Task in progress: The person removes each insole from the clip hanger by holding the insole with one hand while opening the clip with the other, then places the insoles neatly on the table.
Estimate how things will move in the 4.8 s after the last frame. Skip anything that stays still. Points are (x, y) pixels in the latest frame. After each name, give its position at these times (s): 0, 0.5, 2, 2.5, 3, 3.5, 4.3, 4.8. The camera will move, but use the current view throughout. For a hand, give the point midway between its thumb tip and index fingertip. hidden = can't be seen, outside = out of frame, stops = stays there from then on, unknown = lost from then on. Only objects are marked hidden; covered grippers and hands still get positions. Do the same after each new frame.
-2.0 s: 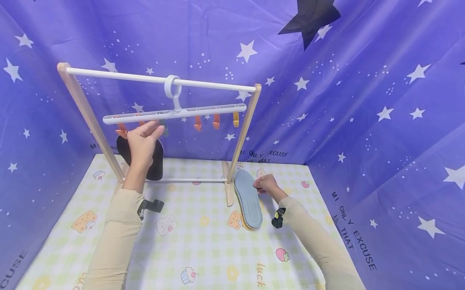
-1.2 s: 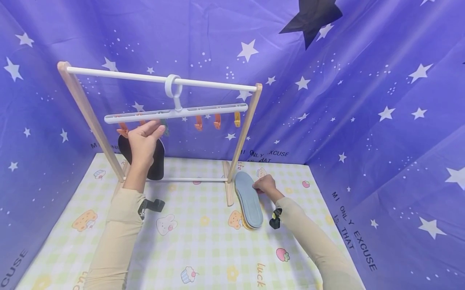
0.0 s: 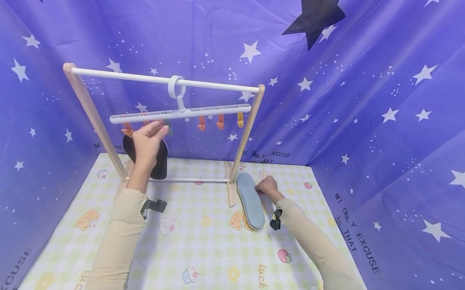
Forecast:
left hand: (170, 123) (171, 123) (145, 129) (151, 125) stops
right hand: (263, 190) (263, 189) (218, 156) (193, 150) (180, 148) (177, 153) (175, 155) (175, 157)

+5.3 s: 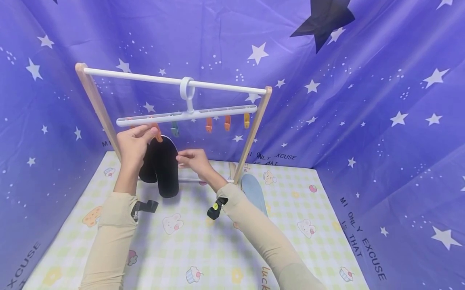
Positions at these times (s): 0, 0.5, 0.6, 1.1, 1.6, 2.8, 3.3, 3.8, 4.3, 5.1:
black insole: (166, 166) (168, 166) (168, 167) (169, 167) (169, 167) (173, 169) (181, 169) (192, 167) (201, 169) (222, 172)
right hand: (181, 157) (182, 156) (182, 156) (183, 155) (182, 156) (188, 157) (197, 157) (207, 156) (217, 158) (238, 163)

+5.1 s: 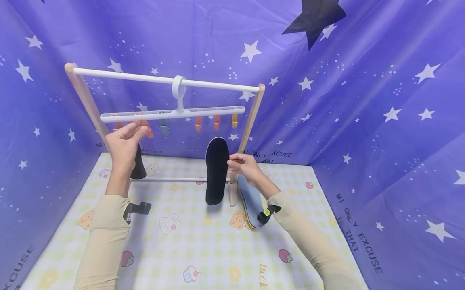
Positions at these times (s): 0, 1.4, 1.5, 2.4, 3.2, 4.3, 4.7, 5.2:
black insole: (217, 171) (257, 174) (257, 174) (256, 186) (252, 193) (253, 194) stops
right hand: (233, 162) (273, 164) (273, 165) (269, 175) (265, 179) (265, 181) stops

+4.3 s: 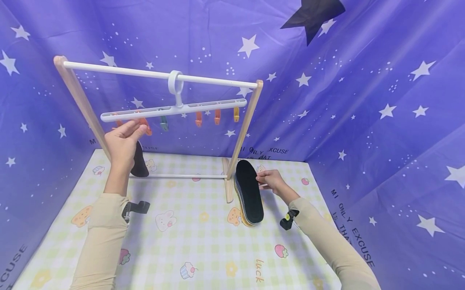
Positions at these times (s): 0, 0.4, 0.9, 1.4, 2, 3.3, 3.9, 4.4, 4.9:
left hand: (149, 121) (149, 121) (150, 121) (150, 121) (150, 121) (150, 121) (151, 123) (150, 126) (123, 125)
right hand: (262, 178) (262, 179) (261, 180) (260, 180) (260, 182) (261, 185) (261, 184) (262, 174) (257, 159)

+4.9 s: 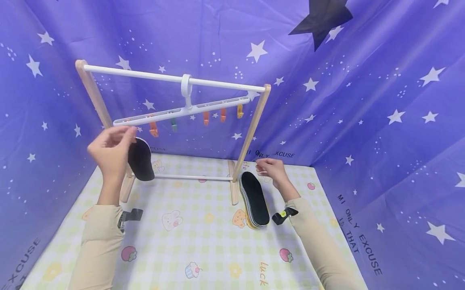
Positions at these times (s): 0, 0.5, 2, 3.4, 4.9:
left hand: (136, 125) (141, 135) (137, 131) (139, 131) (137, 127)
right hand: (263, 161) (243, 152) (156, 148) (157, 153) (158, 153)

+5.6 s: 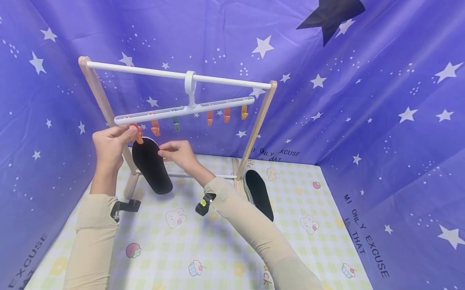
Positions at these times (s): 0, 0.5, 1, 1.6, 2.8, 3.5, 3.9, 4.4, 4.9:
black insole: (152, 165) (153, 165) (155, 166) (161, 166) (187, 165) (216, 166) (235, 165) (255, 164) (265, 169)
right hand: (163, 151) (164, 151) (166, 152) (174, 151) (203, 148) (234, 148) (253, 148) (273, 147) (283, 151)

